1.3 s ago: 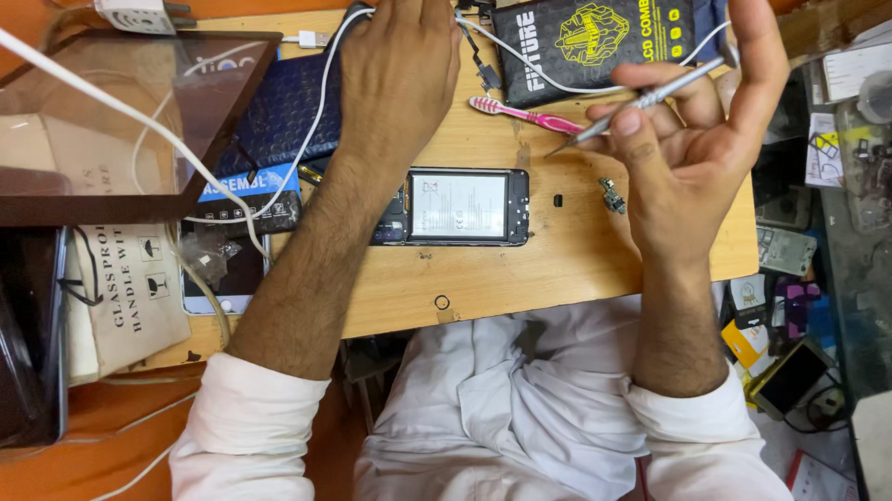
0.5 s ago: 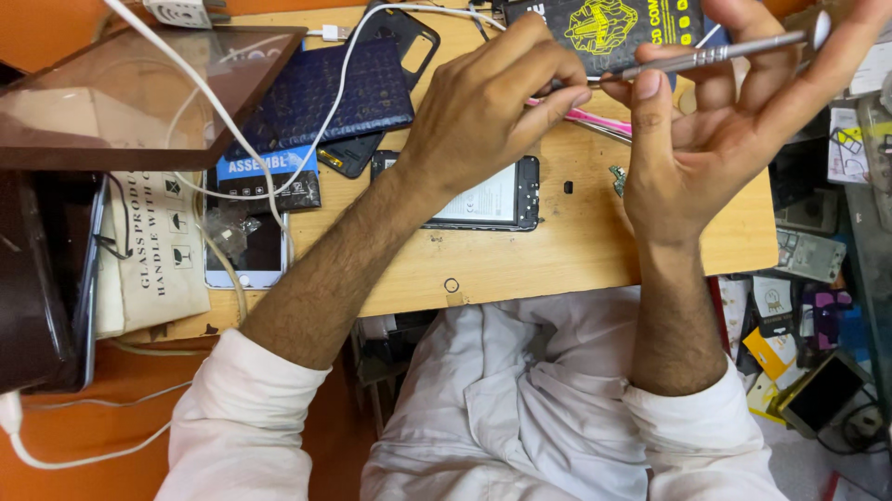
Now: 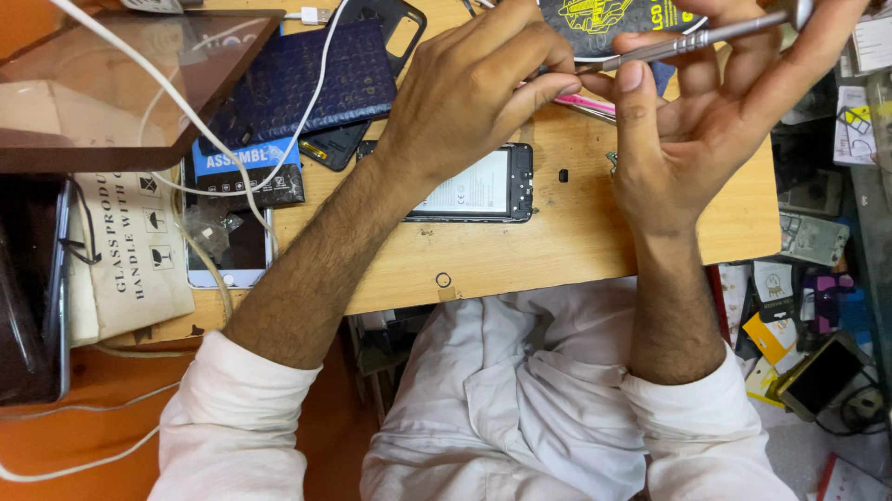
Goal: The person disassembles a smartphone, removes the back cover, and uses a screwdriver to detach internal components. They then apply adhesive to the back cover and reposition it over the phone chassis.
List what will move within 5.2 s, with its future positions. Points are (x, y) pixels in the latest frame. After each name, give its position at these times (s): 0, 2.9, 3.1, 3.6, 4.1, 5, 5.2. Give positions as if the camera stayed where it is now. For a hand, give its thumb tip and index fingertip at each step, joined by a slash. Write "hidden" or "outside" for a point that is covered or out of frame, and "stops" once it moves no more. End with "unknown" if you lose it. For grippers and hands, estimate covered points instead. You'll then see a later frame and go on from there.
silver precision screwdriver: (690, 43) (554, 108) (565, 111) (510, 148) (493, 160) (314, 46) (377, 7)
opened smartphone with exposed white battery: (457, 188) (457, 188) (457, 188) (445, 166) (450, 146) (465, 141) (465, 141)
black phone back cover with orange strip: (351, 122) (351, 122) (351, 122) (351, 122) (351, 122) (310, 74) (313, 67)
left hand: (564, 91)/(550, 65) (523, 33)/(480, 47) (480, 182)/(468, 147) (422, 210)/(363, 173) (407, 226)/(368, 186) (373, 196)/(293, 158) (315, 178)/(239, 138)
right hand: (661, 56)/outside (536, 111)/(541, 54) (555, 116)/(571, 53) (507, 166)/(491, 138) (458, 206)/(455, 146) (299, 48)/(296, 24) (341, 24)/(353, 2)

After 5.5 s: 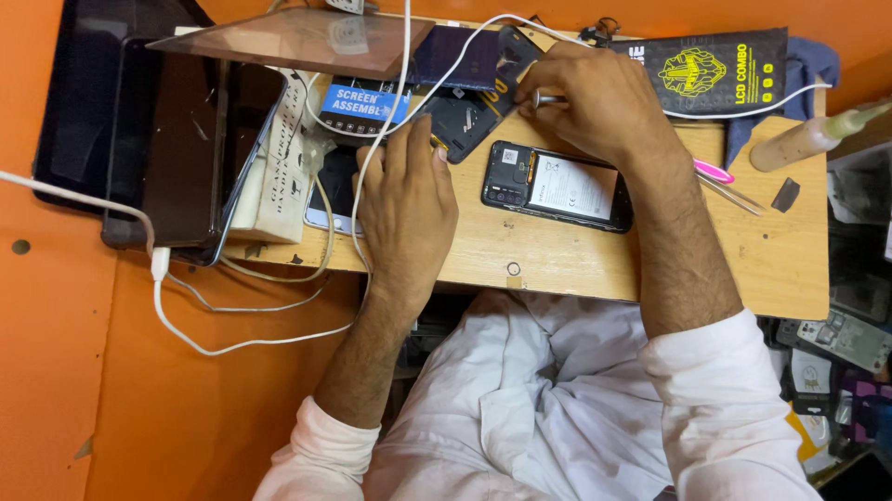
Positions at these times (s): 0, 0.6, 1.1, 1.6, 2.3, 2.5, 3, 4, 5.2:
silver precision screwdriver: (546, 100) (618, 85) (681, 143) (609, 156) (597, 50) (578, 31) (564, 41) (553, 55) (578, 45)
black phone back cover with orange strip: (484, 97) (516, 111) (526, 111) (534, 119) (533, 99) stops
pink and white toothbrush: (709, 170) (641, 160) (634, 144) (723, 179) stops
left hand: (443, 155)/(422, 116) (472, 165)/(446, 121) (472, 165)/(466, 134) (469, 168)/(471, 128) (466, 137)/(470, 121) (496, 75)/(493, 69) (504, 104)/(493, 96) (502, 66)/(489, 62) (522, 85)/(513, 77)
right hand: (531, 109)/(527, 94) (585, 108)/(592, 94) (661, 153)/(668, 141) (603, 164)/(593, 150) (635, 19)/(619, 12) (561, 46)/outside (546, 71)/outside (544, 83)/(605, 2) (571, 46)/outside

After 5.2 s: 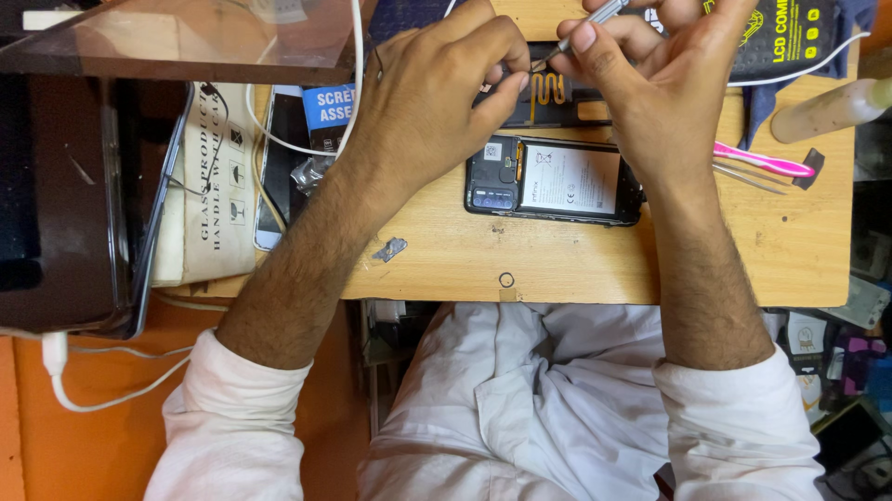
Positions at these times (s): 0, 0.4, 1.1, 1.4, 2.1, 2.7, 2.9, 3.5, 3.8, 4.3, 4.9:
silver precision screwdriver: (596, 19) (587, 29) (579, 28) (590, 23) (586, 24) (590, 34) (563, 58) (548, 77) (538, 81) (535, 72) (556, 80)
left hand: (522, 80)/(511, 71) (507, 80)/(499, 67) (513, 92)/(497, 75) (517, 95)/(499, 75) (519, 82)/(499, 76) (504, 84)/(492, 64) (495, 119)/(483, 89) (491, 140)/(482, 101) (486, 135)/(485, 121) (485, 140)/(485, 137) (494, 151)/(486, 144)
right hand: (588, 24)/outside (575, 49)/(635, 0) (569, 50)/(617, 4) (575, 42)/outside (567, 50)/outside (569, 61)/outside (550, 97)/(581, 8) (530, 112)/(548, 24) (524, 104)/(524, 34) (522, 99)/(537, 43) (526, 102)/(545, 50)

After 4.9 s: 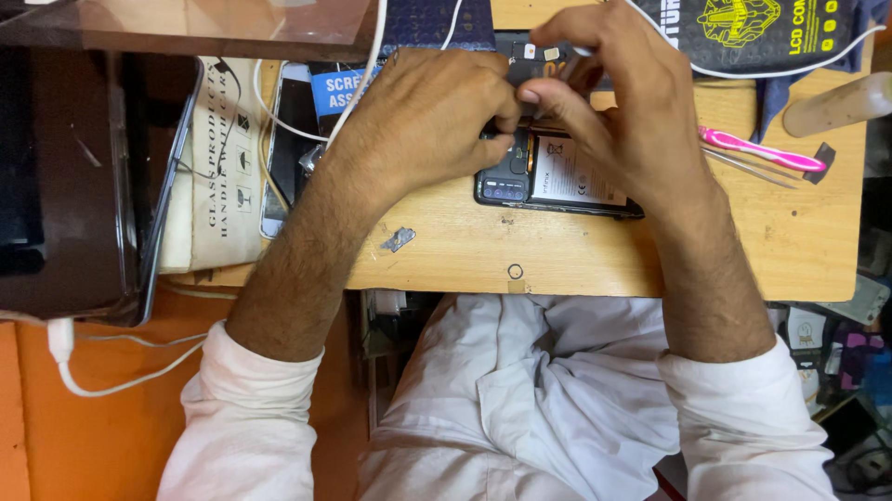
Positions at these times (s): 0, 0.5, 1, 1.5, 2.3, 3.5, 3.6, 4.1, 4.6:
silver precision screwdriver: (564, 72) (560, 74) (570, 30) (574, 28) (595, 27) (580, 69) (527, 122) (490, 148) (509, 193)
left hand: (499, 144)/(491, 137) (498, 132)/(488, 122) (487, 70)/(479, 62) (493, 68)/(483, 61) (530, 80)/(510, 66) (481, 34)/(489, 9) (478, 39)/(484, 12) (476, 37)/(470, 38) (481, 37)/(470, 42)
right hand: (534, 94)/(555, 41) (529, 102)/(546, 31) (543, 63)/outside (551, 55)/outside (574, 49)/outside (548, 109)/outside (511, 159)/(546, 49) (483, 182)/(478, 93) (479, 212)/(471, 159)

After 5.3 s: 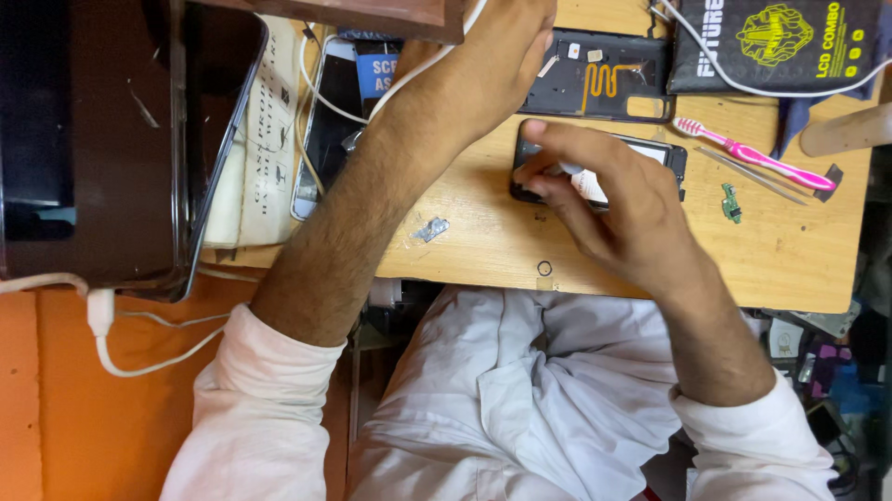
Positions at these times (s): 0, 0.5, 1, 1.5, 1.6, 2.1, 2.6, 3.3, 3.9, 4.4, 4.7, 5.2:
silver precision screwdriver: (555, 168) (611, 92) (674, 7) (673, 14) (686, 13) (688, 16) (669, 38) (664, 38) (687, 30) (673, 41) stops
left hand: (549, 34)/(544, 10) (551, 38)/(545, 30) (545, 47)/(539, 38) (566, 63)/(559, 44) (577, 76)/(573, 46) (592, 87)/(579, 62) (566, 100)/(551, 83) (573, 97)/(557, 80) (590, 112)/(580, 83) (595, 98)/(585, 73) stops
right hand: (525, 183)/(536, 126) (524, 195)/(521, 134) (632, 42)/outside (635, 35)/outside (657, 26)/outside (666, 27)/outside (633, 68)/outside (628, 68)/outside (656, 53)/outside (657, 58)/(736, 19) (661, 57)/(744, 22) (647, 67)/(732, 25)

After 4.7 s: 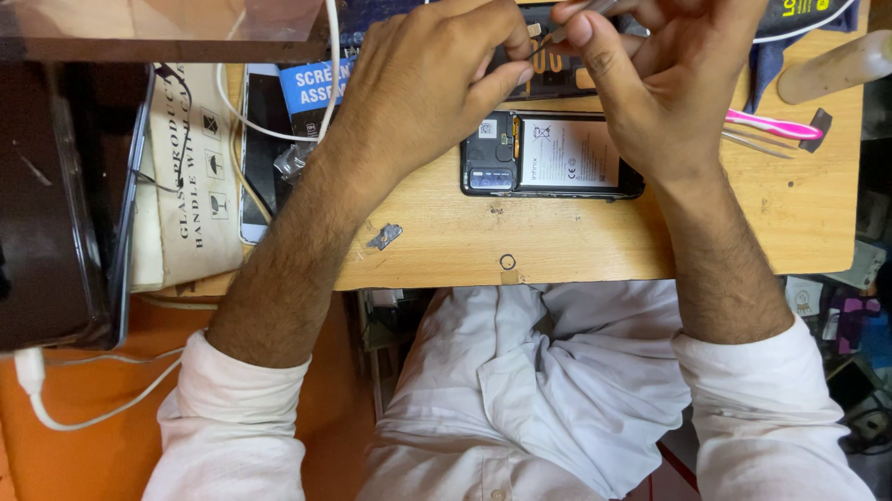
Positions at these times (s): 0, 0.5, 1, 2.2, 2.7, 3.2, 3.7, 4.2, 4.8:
silver precision screwdriver: (592, 8) (590, 10) (568, 34) (503, 56) (494, 56) (478, 53) outside outside outside
left hand: (523, 73)/(505, 54) (527, 74)/(505, 54) (473, 17)/outside (458, 7)/outside (448, 20)/outside (471, 69)/(479, 28) (472, 65)/(459, 61) (518, 40)/(486, 31) (509, 49)/(486, 32)
right hand: (584, 22)/outside (573, 35)/outside (534, 77)/outside (496, 78)/outside (485, 79)/(474, 0) (469, 86)/(451, 15) (581, 19)/outside (628, 9)/outside (594, 14)/outside

